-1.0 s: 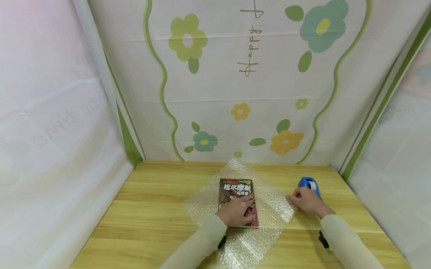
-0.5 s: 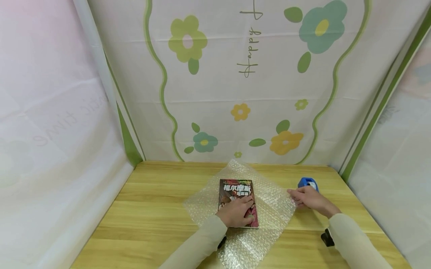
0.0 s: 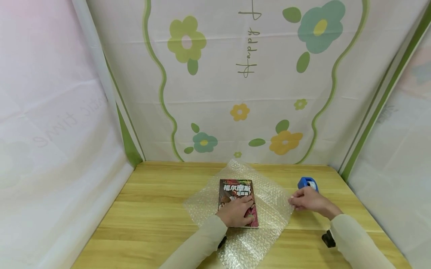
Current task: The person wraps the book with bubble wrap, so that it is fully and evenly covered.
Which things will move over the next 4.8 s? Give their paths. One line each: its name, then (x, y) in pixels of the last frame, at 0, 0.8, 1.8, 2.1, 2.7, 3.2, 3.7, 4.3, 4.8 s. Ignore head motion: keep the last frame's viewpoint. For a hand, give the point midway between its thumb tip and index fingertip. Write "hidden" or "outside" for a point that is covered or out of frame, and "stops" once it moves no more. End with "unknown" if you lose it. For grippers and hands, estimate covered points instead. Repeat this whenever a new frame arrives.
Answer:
right hand: (291, 204) (283, 193) (254, 188) (249, 189) (242, 189) (252, 196) (261, 204) (257, 205) (251, 205)

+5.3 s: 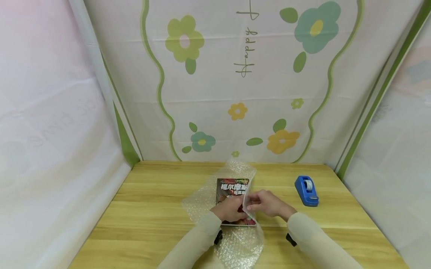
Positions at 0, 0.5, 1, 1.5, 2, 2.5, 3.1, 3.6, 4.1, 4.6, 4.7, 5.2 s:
left hand: (250, 210) (244, 200) (243, 186) (252, 203) (235, 203) (230, 209) (230, 212) (230, 213) (229, 213) (234, 211) stops
right hand: (245, 209) (245, 211) (244, 212) (244, 208) (245, 214) (243, 214) (244, 214) (247, 213) (246, 216) (246, 215) (246, 215) (248, 198)

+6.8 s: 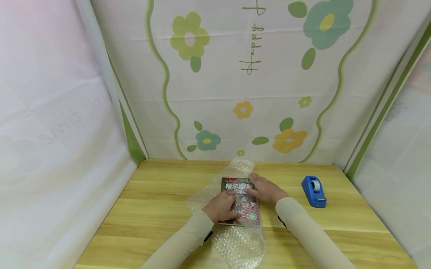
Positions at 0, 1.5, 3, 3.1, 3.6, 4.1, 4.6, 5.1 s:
left hand: (239, 212) (237, 210) (195, 197) (192, 199) (187, 204) (189, 203) (190, 201) (193, 195)
right hand: (248, 183) (249, 208) (234, 211) stops

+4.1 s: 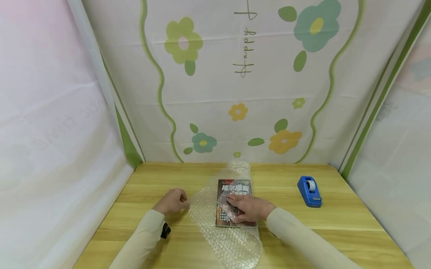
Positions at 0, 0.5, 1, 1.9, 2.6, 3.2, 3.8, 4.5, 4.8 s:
left hand: (186, 206) (186, 204) (189, 197) (209, 188) (228, 192) (203, 199) (210, 200) (218, 200) (222, 201)

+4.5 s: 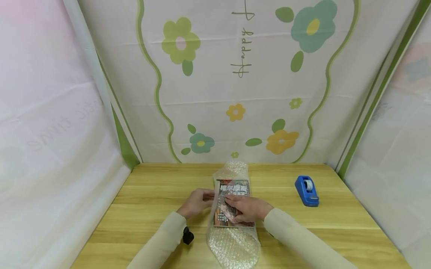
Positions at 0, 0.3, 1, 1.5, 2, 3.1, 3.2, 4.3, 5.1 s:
left hand: (216, 200) (220, 201) (224, 204) (224, 205) (222, 205) (223, 204) (223, 204) (221, 214) (223, 197)
right hand: (228, 213) (228, 213) (231, 218) (233, 217) (238, 200) (232, 207) (232, 207) unknown

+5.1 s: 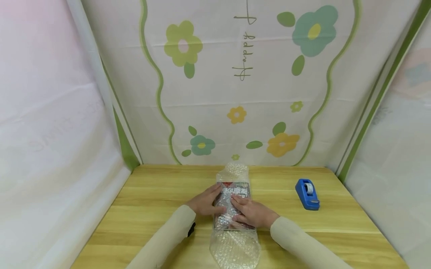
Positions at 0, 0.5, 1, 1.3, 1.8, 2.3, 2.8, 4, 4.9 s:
left hand: (223, 200) (225, 200) (226, 210) (227, 212) unknown
right hand: (232, 210) (232, 210) (232, 210) (233, 210) (240, 215) (244, 218) (245, 219) stops

